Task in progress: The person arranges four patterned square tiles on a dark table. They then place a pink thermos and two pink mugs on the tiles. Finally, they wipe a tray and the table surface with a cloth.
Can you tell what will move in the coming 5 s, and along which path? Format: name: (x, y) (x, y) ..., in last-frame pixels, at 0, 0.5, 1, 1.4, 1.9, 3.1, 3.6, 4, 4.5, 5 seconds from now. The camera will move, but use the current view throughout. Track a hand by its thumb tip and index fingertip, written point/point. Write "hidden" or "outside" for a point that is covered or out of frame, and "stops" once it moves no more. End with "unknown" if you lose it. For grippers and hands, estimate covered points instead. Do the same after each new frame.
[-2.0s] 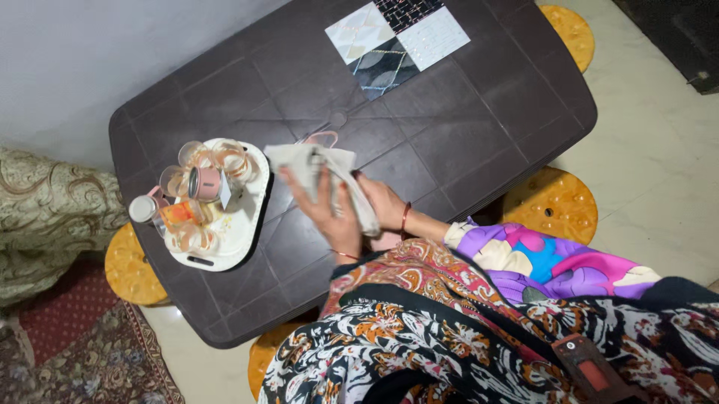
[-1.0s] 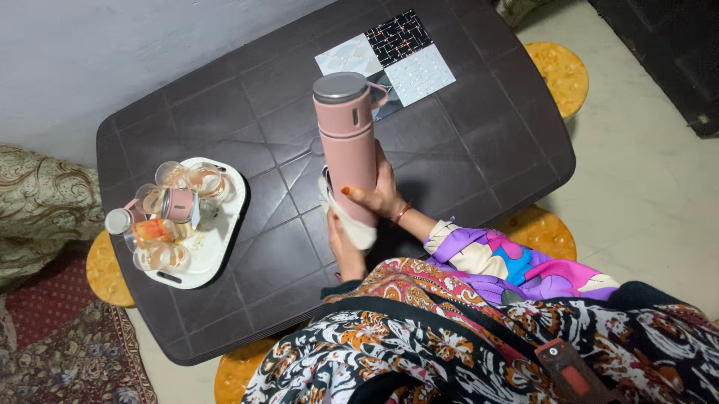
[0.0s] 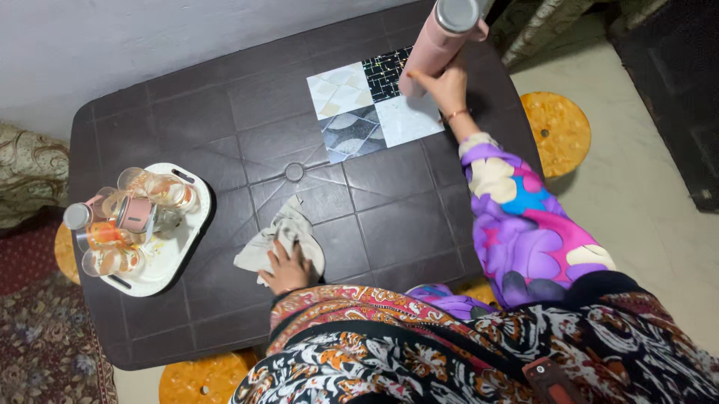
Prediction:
pink thermos: (437, 47) (428, 36) (438, 59) (438, 38) (430, 29) (412, 48) stops
light grey cloth: (281, 241) (287, 239) (292, 239) (293, 238) (295, 239) (290, 237) (296, 234) (294, 236) (284, 256) (245, 252)
pink steel mug: (135, 213) (135, 213) (135, 213) (135, 213) (135, 213) (135, 213) (135, 213) (135, 213) (180, 197) (230, 175)
left hand: (307, 259)/(293, 241) (324, 268)/(304, 240) (329, 270)/(308, 242) (330, 269)/(309, 241) (332, 271)/(312, 243) (330, 266)/(308, 238) (329, 263)/(312, 239) (307, 263)/(302, 252) (295, 284)/(291, 276) (253, 274)/(242, 258)
right hand: (409, 74)/(443, 45) (409, 69)/(438, 23) (422, 100)/(448, 55) (421, 77)/(441, 41) (417, 62)/(437, 21) (419, 74)/(456, 24) (359, 153)/(368, 132) (324, 144)/(328, 134) (185, 205)/(171, 194) (243, 177)/(243, 181)

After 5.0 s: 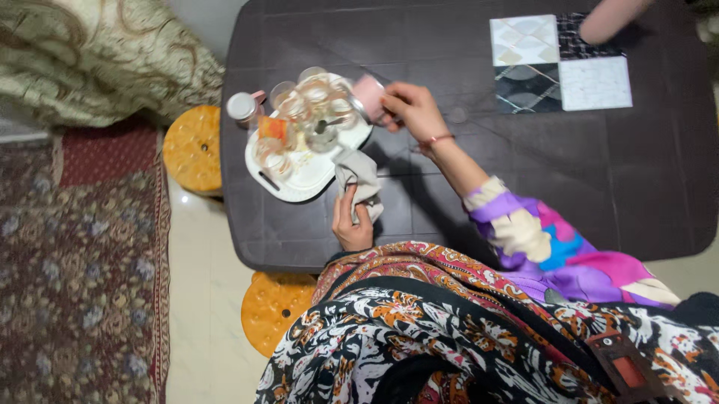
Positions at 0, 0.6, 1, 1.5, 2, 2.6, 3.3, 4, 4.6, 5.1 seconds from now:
light grey cloth: (359, 180) (427, 194) (419, 194) (426, 188) (416, 190) (413, 191) (365, 215) (378, 219) (388, 172) (411, 198)
pink steel mug: (371, 98) (429, 159) (437, 156) (580, 80) (574, 68) (619, 56) stops
pink steel mug: (244, 109) (244, 109) (244, 109) (244, 109) (244, 109) (244, 109) (244, 109) (268, 113) (447, 159) (441, 180)
left hand: (361, 203)/(356, 184) (423, 184)/(426, 145) (420, 179)/(423, 166) (422, 210)/(425, 173) (419, 212)/(425, 182) (415, 206)/(422, 182) (367, 228)/(368, 208) (380, 243)/(377, 225) (406, 213)/(399, 178) (432, 204)/(441, 177)
right hand: (384, 103)/(381, 107) (451, 152)/(443, 157) (433, 169)/(458, 125) (558, 89)/(587, 66) (542, 82)/(574, 50) outside (394, 184)/(391, 160) (265, 123)/(256, 98) (444, 162)/(455, 145) (445, 200)/(440, 163)

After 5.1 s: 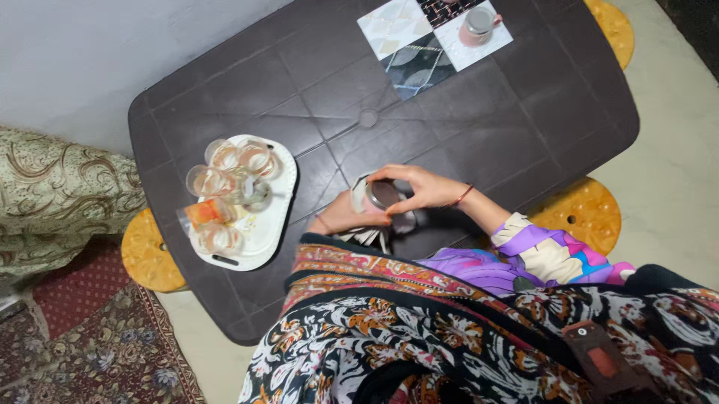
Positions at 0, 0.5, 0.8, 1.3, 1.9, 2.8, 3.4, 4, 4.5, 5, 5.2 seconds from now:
light grey cloth: (364, 222) (343, 196) (340, 207) (334, 220) (325, 208) (328, 223) (329, 227) (328, 228) (329, 236) (323, 235) (298, 223)
pink steel mug: (380, 196) (395, 76) (389, 19) (378, 22) stops
clear glass mug: (254, 193) (254, 193) (254, 193) (254, 193) (254, 193) (254, 193) (254, 193) (254, 193) (254, 193) (252, 184) (273, 185)
metal spoon: hidden hidden hidden hidden hidden hidden hidden (245, 199) (230, 232) stops
small white card: (249, 187) (249, 187) (249, 187) (249, 187) (249, 187) (249, 187) (255, 156) (254, 194) (217, 227) stops
left hand: (384, 219)/(382, 190) (352, 202)/(325, 195) (371, 229)/(333, 203) (341, 231)/(323, 212) (344, 223)/(330, 202) (341, 245)/(321, 226) (346, 246)/(322, 230) (344, 246)/(322, 229) (346, 252)/(325, 234) (335, 252)/(319, 236) (316, 231)/(292, 219)
right hand: (390, 214)/(370, 182) (387, 98)/(389, 66) (377, 38)/(386, 10) outside (346, 227)/(348, 217) (301, 174)/(301, 166) (290, 162)/(286, 158) (308, 193)/(298, 189) (299, 197)/(277, 185) (276, 178)/(274, 180) (307, 160)/(302, 167)

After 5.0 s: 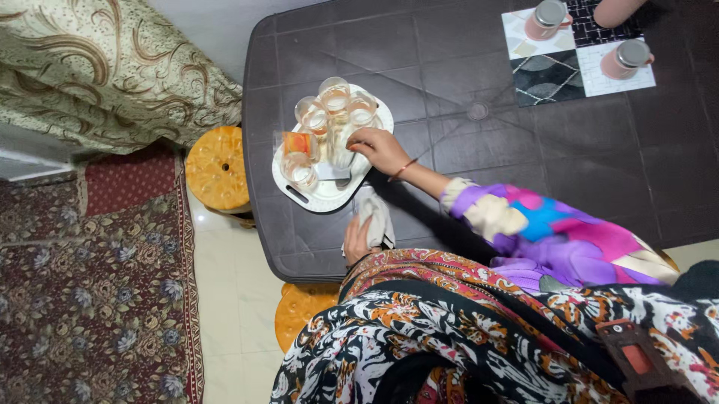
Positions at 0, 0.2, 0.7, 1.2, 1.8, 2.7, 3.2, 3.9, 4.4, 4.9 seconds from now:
light grey cloth: (373, 218) (358, 197) (405, 167) (419, 141) (429, 215) (423, 152) (441, 219) (432, 230) (409, 187) (361, 205)
clear glass mug: (344, 146) (371, 156) (424, 180) (435, 181) (451, 182) (458, 177) (462, 175) (467, 177) (490, 144) (523, 116)
left hand: (379, 239)/(369, 217) (372, 213)/(354, 191) (404, 153)/(395, 130) (441, 171)/(425, 138) (415, 193)/(427, 169) (441, 199)/(432, 142) (434, 199)/(442, 169) (451, 211)/(449, 194) (407, 166)/(402, 163) (371, 219)/(367, 204)
right hand: (355, 146)/(352, 147) (396, 141)/(388, 146) (435, 165)/(423, 166) (438, 165)/(429, 161) (467, 169)/(456, 172) (458, 162)/(455, 175) (490, 145)/(478, 157) (484, 136)/(476, 152) (504, 133)/(490, 142) (545, 112)/(534, 123)

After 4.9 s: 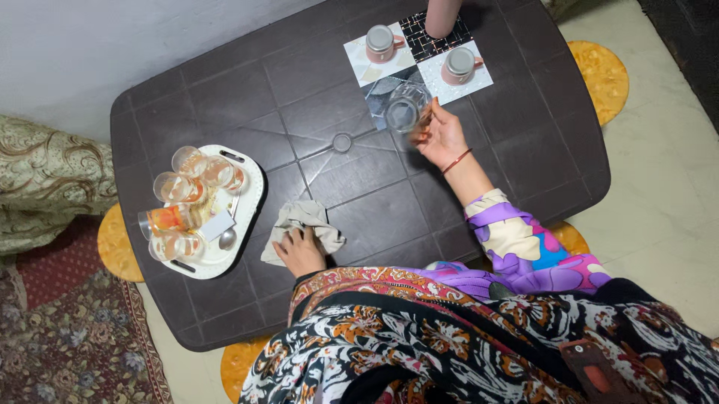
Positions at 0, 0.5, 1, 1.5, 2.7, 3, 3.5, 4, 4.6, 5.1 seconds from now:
light grey cloth: (304, 228) (340, 157) (279, 194) (325, 173) (303, 217) (296, 191) (291, 190) (293, 197) (291, 204) (297, 224)
clear glass mug: (406, 110) (365, 157) (346, 168) (323, 205) (295, 229) (290, 246) (292, 252) (300, 255) (297, 247) (300, 248)
left hand: (318, 238)/(309, 226) (343, 189)/(337, 176) (268, 203)/(265, 201) (282, 189)/(300, 173) (224, 225)/(283, 194) (230, 223)/(290, 204) (230, 229)/(288, 196) (237, 238)/(292, 205) (241, 240)/(293, 206) (244, 244)/(294, 209)
right hand: (436, 98)/(429, 111) (386, 140)/(375, 149) (376, 145)/(367, 156) (339, 168)/(328, 176) (274, 278)/(268, 201) (272, 295)/(263, 223) (272, 304)/(258, 237) (271, 317)/(259, 246) (275, 306)/(263, 233) (279, 305)/(267, 232)

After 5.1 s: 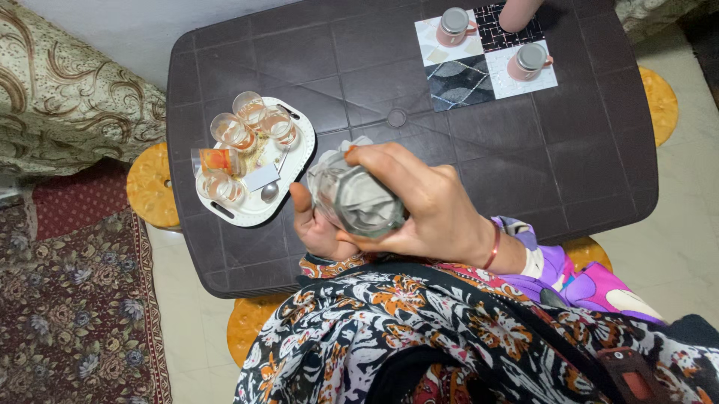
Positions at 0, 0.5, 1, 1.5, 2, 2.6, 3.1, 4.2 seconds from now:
light grey cloth: (348, 180) (337, 165) (367, 189) (354, 148) (357, 144) (314, 201) (319, 204) (327, 192)
clear glass mug: (358, 195) (377, 167) (411, 133) (380, 164) (422, 161) (462, 83) (454, 72) (459, 69)
left hand: (293, 188)/(350, 163) (305, 165)/(351, 144) (339, 172)/(351, 161) (333, 160)/(353, 146) (330, 151)/(342, 137) (363, 221)/(341, 187) (370, 238)/(349, 191) (374, 220)/(358, 181)
right hand: (342, 237)/(352, 159) (355, 198)/(373, 127) (372, 164)/(413, 90) (368, 198)/(391, 151) (398, 187)/(429, 134) (435, 109)/(476, 69) (435, 99)/(466, 60) (434, 123)/(464, 99)

